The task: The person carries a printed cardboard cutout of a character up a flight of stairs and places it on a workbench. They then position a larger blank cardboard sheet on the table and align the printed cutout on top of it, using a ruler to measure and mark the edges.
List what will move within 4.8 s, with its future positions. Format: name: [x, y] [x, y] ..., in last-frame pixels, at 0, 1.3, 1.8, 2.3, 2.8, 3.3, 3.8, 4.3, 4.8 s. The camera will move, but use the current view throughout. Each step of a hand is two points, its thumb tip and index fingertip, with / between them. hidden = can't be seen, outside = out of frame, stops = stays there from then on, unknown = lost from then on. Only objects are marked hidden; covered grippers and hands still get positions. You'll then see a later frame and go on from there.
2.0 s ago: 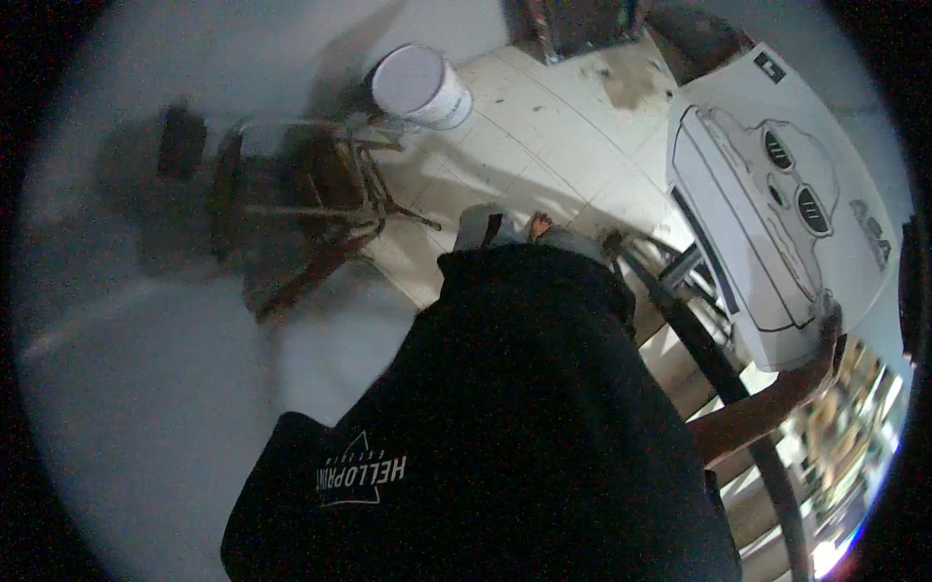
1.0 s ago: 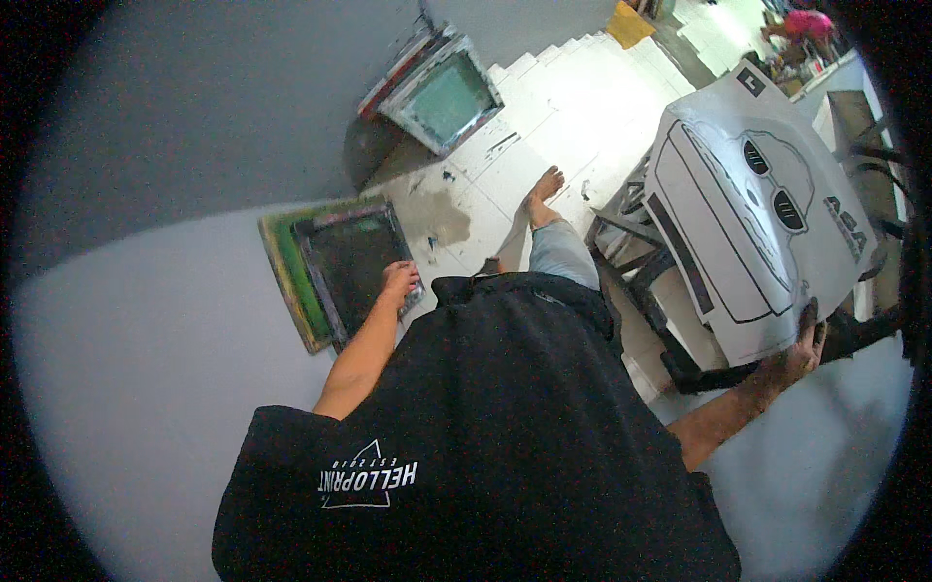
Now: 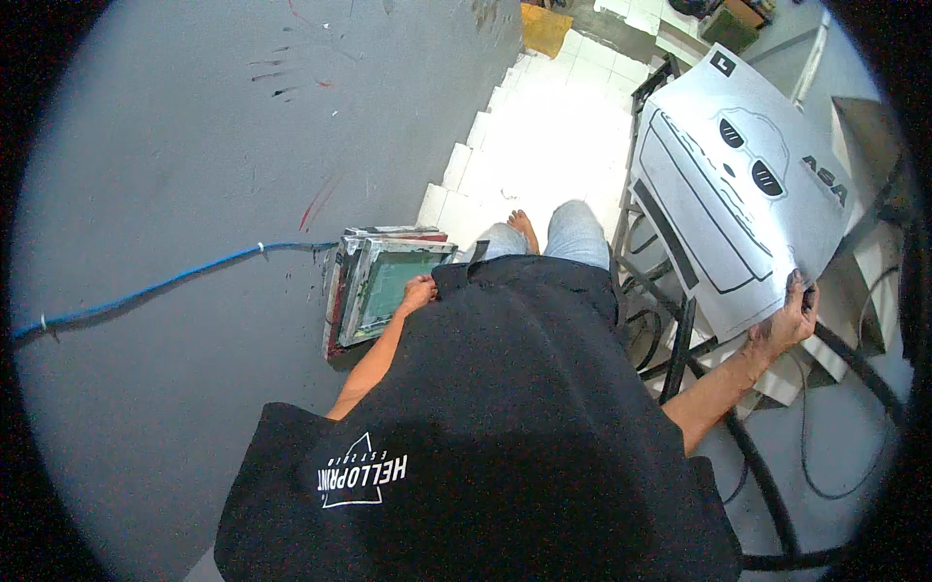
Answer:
white sheet printed with a sunglasses character: [738, 189] [678, 23] outside outside outside outside outside outside hidden
left hand: [438, 279]/[435, 281] [500, 83]/[499, 87] [520, 72]/[520, 74] [550, 21]/[548, 23] [555, 14]/[553, 16] outside outside outside outside
right hand: [797, 277]/[803, 273] [711, 47]/[718, 51] [679, 6]/[683, 8] outside outside outside outside outside unknown

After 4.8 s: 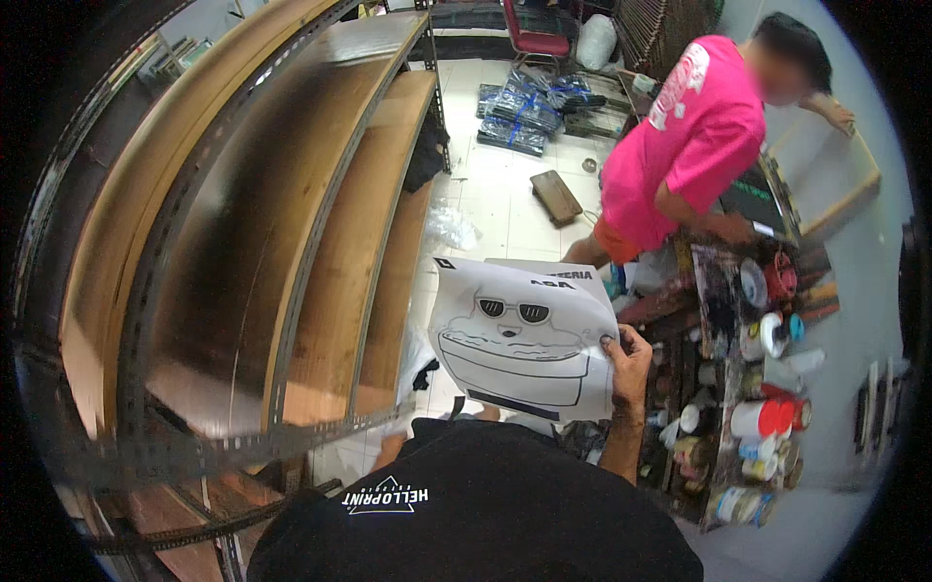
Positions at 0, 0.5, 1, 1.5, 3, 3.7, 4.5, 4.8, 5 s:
white sheet printed with a sunglasses character: [521, 338] [529, 113] [530, 33] outside outside outside [282, 23] [279, 26] [274, 21]
left hand: [406, 424]/[401, 427] [435, 228]/[435, 235] [457, 133]/[454, 140] [444, 66]/[443, 72] [385, 28]/[387, 29] [301, 24]/[300, 30] [259, 45]/[259, 51] [260, 38]/[257, 43] [265, 36]/[262, 42]
right hand: [608, 339]/[607, 330] [583, 103]/[582, 100] [565, 22]/[566, 22] outside outside outside [292, 11]/[291, 14] [289, 14]/[289, 13] [272, 18]/[271, 16]

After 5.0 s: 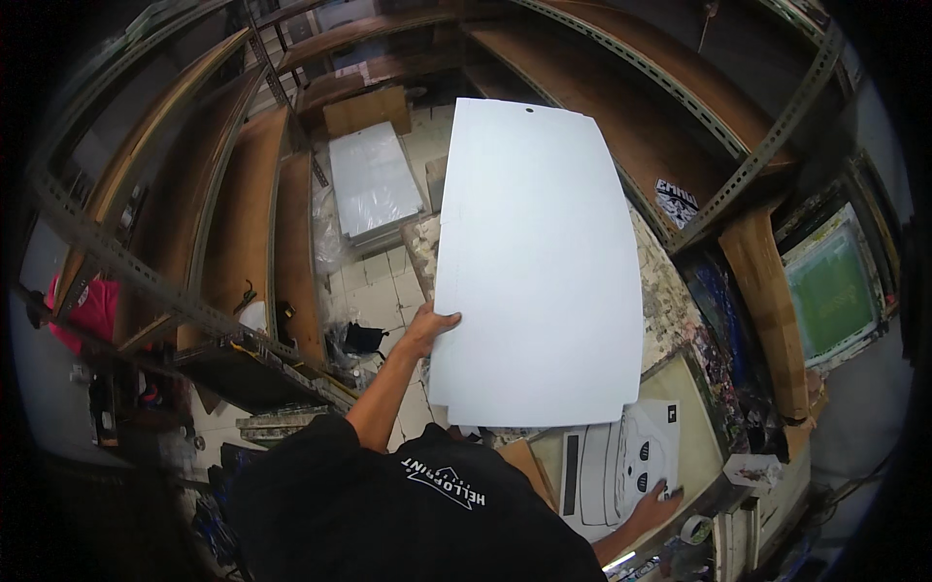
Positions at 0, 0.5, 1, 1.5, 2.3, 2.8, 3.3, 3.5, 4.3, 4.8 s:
large white and brown cardboard box blank: [536, 262] [524, 259] [547, 243] [556, 274] [557, 302] [589, 246] [604, 258] [612, 267] [584, 264] [558, 267]
left hand: [462, 318]/[461, 304] [425, 310]/[427, 299] [381, 270]/[391, 249] [397, 244]/[407, 254] [439, 282]/[448, 255] [464, 246]/[488, 236] [500, 264]/[516, 255] [503, 266]/[525, 261] [469, 271]/[490, 261] [451, 264]/[465, 257]
right hand: [663, 481]/[681, 485] [618, 347]/[616, 350] [677, 364]/[679, 353] [678, 390]/[670, 386] [669, 414]/[653, 387] [693, 447]/[686, 422] [672, 399]/[668, 372] [675, 394]/[673, 364] [699, 379]/[705, 383] [664, 395]/[667, 391]

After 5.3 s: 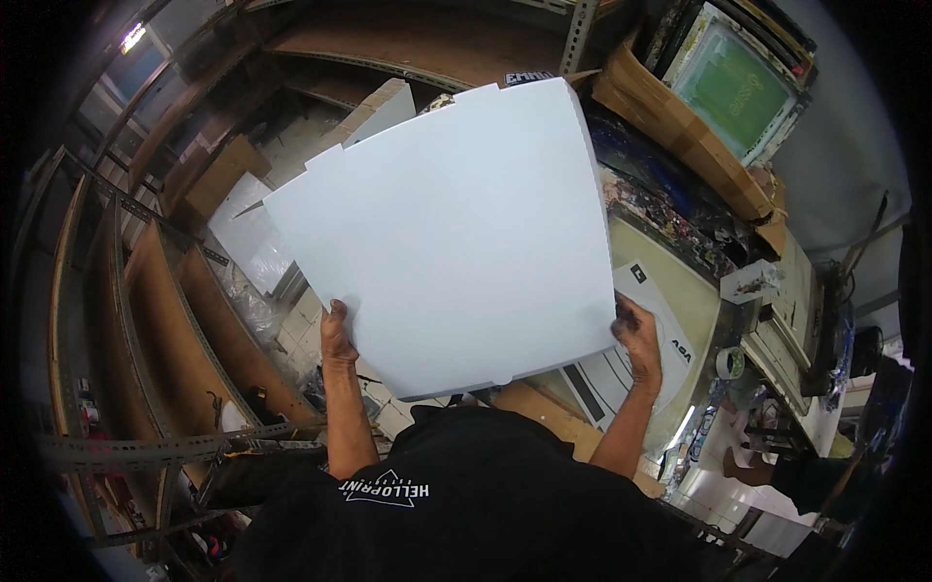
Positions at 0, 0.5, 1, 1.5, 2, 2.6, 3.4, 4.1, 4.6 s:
large white and brown cardboard box blank: [454, 233] [456, 258] [477, 288] [483, 320] [483, 338] [458, 311] [410, 309] [421, 287] [405, 286]
left hand: [334, 297]/[351, 281] [332, 320]/[340, 304] [332, 319]/[351, 306] [331, 331]/[352, 321] [328, 345]/[334, 340] [288, 385]/[317, 354] [308, 387]/[345, 360] [353, 371]/[361, 370] [296, 371]/[307, 361]
right hand: [607, 321]/[606, 297] [609, 348]/[611, 315] [618, 362]/[630, 336] [629, 394]/[632, 349] [636, 406]/[639, 341] [674, 364]/[620, 236] [343, 474]/[346, 438] [544, 296]/[556, 301] [569, 273]/[561, 281]

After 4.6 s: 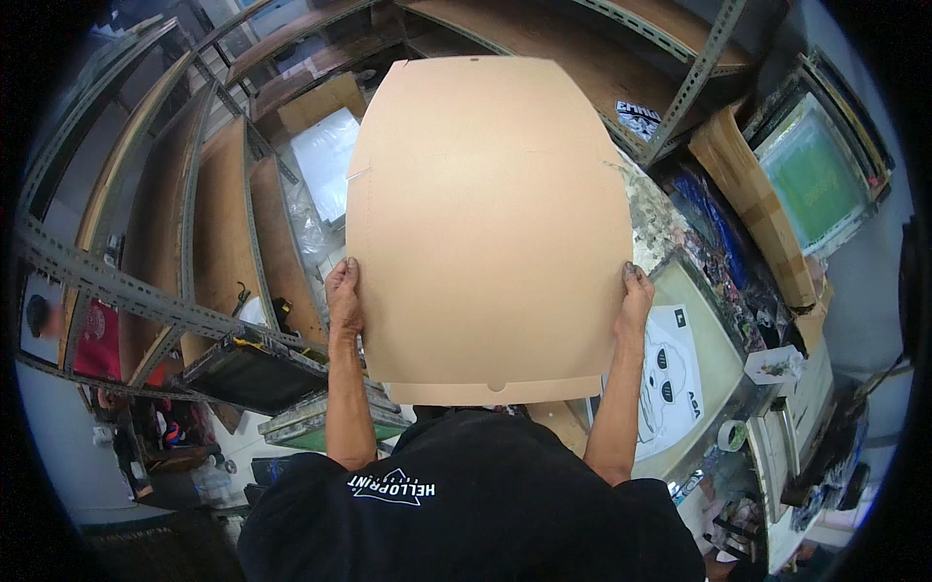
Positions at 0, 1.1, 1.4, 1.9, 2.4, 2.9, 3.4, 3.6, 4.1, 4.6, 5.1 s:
large white and brown cardboard box blank: [489, 218] [488, 195] [484, 196] [484, 195] [475, 187] [492, 168] [521, 162] [529, 157] [485, 162] [460, 206] [459, 222]
left hand: [356, 258]/[370, 255] [347, 239]/[370, 234] [360, 238]/[385, 232] [395, 232]/[395, 220] [337, 219]/[322, 174] [346, 217]/[339, 187] [392, 215]/[400, 192] [389, 213]/[407, 193] [346, 215]/[362, 195] [356, 241]/[372, 226] [347, 258]/[366, 253]
right hand: [627, 264]/[618, 270] [626, 284]/[607, 272] [613, 274]/[593, 264] [604, 256]/[579, 254] [668, 239]/[643, 213] [693, 287]/[699, 282] [627, 257]/[614, 239] [619, 245]/[607, 228] [660, 251]/[670, 247] [559, 316]/[565, 317] [557, 329]/[560, 324]

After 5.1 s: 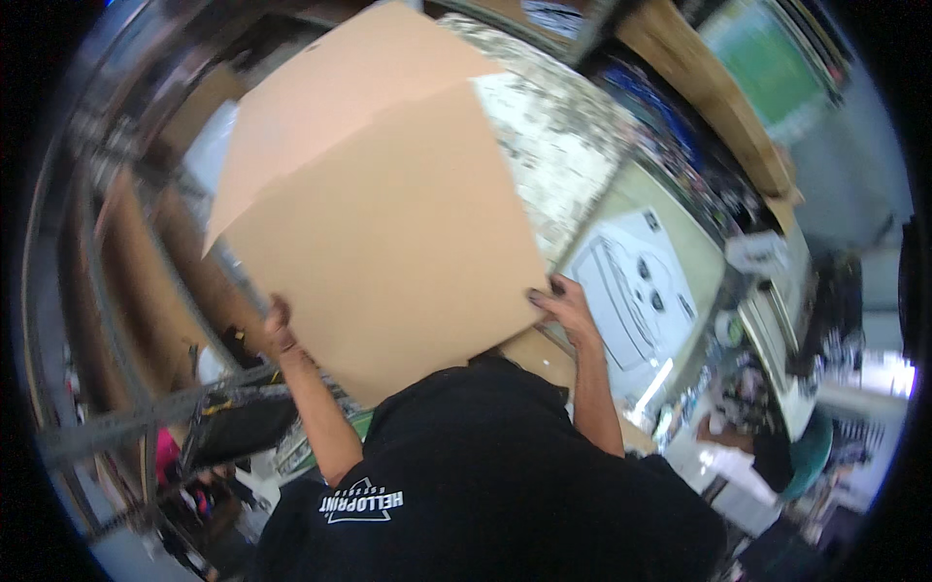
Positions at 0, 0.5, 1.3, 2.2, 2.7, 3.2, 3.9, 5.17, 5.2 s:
white sheet printed with a sunglasses character: [631, 298] [624, 288] [641, 291] [722, 279] [434, 285] [407, 286] [404, 283] [406, 271] [407, 272]
large white and brown cardboard box blank: [379, 204] [402, 202] [415, 204] [424, 209] [353, 173] [348, 223] [353, 214] [390, 256] [391, 256]
left hand: [270, 297]/[289, 278] [275, 296]/[294, 271] [285, 301]/[303, 274] [322, 282]/[343, 257] [273, 320]/[294, 288] [296, 336]/[295, 292] [300, 327]/[296, 290] [306, 320]/[300, 296] [307, 319]/[301, 295]
right hand: [534, 292]/[535, 283] [660, 320]/[686, 340] [693, 323]/[702, 319] [852, 324]/[866, 304] [540, 212]/[541, 174] [490, 226]/[496, 196] [507, 217]/[543, 196] [516, 222]/[536, 186] [521, 234]/[538, 191]

